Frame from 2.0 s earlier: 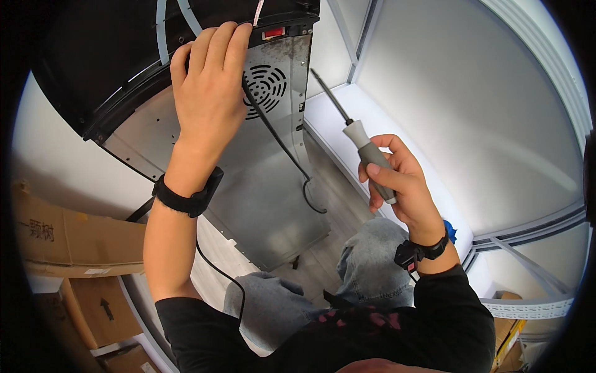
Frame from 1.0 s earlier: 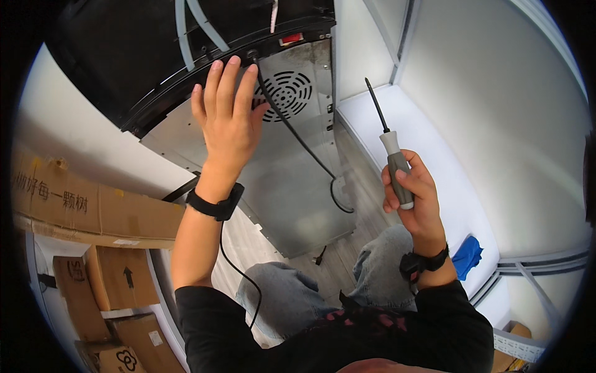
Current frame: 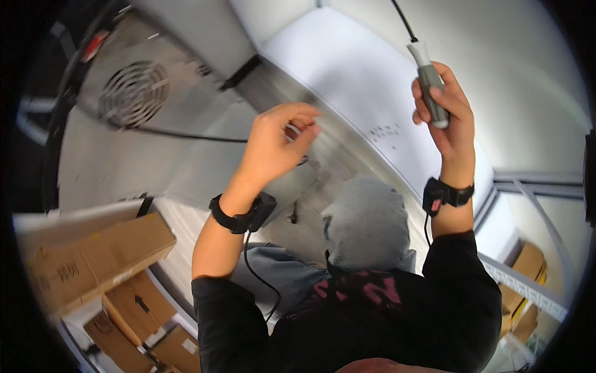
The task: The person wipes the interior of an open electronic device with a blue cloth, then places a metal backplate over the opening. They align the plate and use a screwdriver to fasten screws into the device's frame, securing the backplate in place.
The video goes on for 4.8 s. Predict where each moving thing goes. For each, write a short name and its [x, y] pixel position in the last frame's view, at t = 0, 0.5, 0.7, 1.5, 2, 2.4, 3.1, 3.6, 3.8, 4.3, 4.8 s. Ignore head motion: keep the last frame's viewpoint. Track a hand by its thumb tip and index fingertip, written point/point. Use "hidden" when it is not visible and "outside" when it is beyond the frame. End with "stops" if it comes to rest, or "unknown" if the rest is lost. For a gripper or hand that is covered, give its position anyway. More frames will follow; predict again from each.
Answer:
grey-handled screwdriver: [419, 54] [415, 122] [419, 130] [411, 132] [375, 115] [336, 123] [248, 167] [195, 206] [192, 200] [178, 193] [103, 142]
vented metal backplate: [182, 140] [182, 140] [182, 140] [182, 140] [182, 140] [182, 140] [182, 140] [182, 140] [182, 140] [182, 140] [171, 151]
small metal screw: hidden hidden [361, 136] [365, 124] [311, 107] [272, 133] [168, 177] [119, 176] [126, 148] [113, 119] [45, 90]
left hand: [315, 126]/[316, 114] [365, 138]/[365, 128] [365, 140]/[365, 131] [364, 125]/[364, 125] [304, 110]/[310, 104] [263, 134]/[270, 130] [162, 181]/[169, 176] [111, 186]/[120, 179] [107, 181]/[116, 163] [94, 190]/[69, 202] [91, 158]/[74, 171]
right hand: [433, 87]/[425, 66] [414, 138]/[418, 129] [416, 146]/[421, 137] [410, 151]/[414, 138] [395, 131]/[385, 110] [362, 134]/[345, 116] [287, 180]/[260, 157] [216, 236]/[204, 204] [211, 233]/[201, 196] [190, 234]/[180, 198] [119, 169]/[104, 149]

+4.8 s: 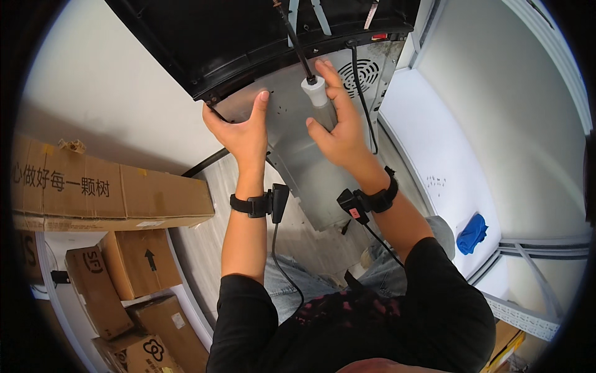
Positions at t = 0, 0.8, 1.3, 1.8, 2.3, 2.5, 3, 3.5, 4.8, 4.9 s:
grey-handled screwdriver: [315, 90] [311, 90] [316, 88] [316, 115] [284, 121] [282, 122] [285, 121] [281, 121] [299, 191] [295, 192]
vented metal backplate: [303, 131] [306, 134] [307, 134] [306, 132] [316, 129] [314, 130] [321, 127] stops
small metal screw: [275, 2] hidden hidden hidden hidden hidden hidden hidden [259, 116] [255, 117]
left hand: [268, 92]/[215, 91] [258, 104]/[221, 92] [259, 102]/[226, 91] [260, 100]/[223, 87] [250, 110]/[224, 97] [264, 161]/[261, 164] [280, 163]/[278, 168] [278, 160]/[275, 163] [258, 121]/[230, 113] [257, 121]/[230, 113]
right hand: [311, 118]/[318, 96] [306, 118]/[310, 94] [308, 116]/[310, 89] [308, 143]/[305, 101] [289, 140]/[282, 97] [288, 141]/[279, 96] [289, 139]/[282, 100] [286, 141]/[280, 104] [302, 215]/[295, 197] [299, 215]/[292, 197]

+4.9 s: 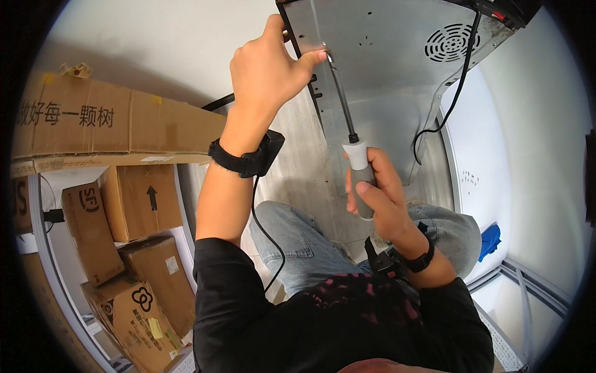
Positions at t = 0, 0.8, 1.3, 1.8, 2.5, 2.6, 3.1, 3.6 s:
grey-handled screwdriver: [356, 152] [344, 144] [337, 139] [340, 138] [347, 135] [347, 135] [356, 145] [497, 103]
small metal screw: [325, 47] [313, 43] [305, 41] [304, 39] [303, 38] [304, 38] [314, 42] [546, 79]
left hand: [323, 53]/[289, 37] [329, 50]/[293, 46] [328, 53]/[292, 47] [328, 52]/[292, 46] [313, 49]/[290, 62] [323, 50]/[289, 64] [313, 51]/[291, 62] [317, 53]/[283, 65]

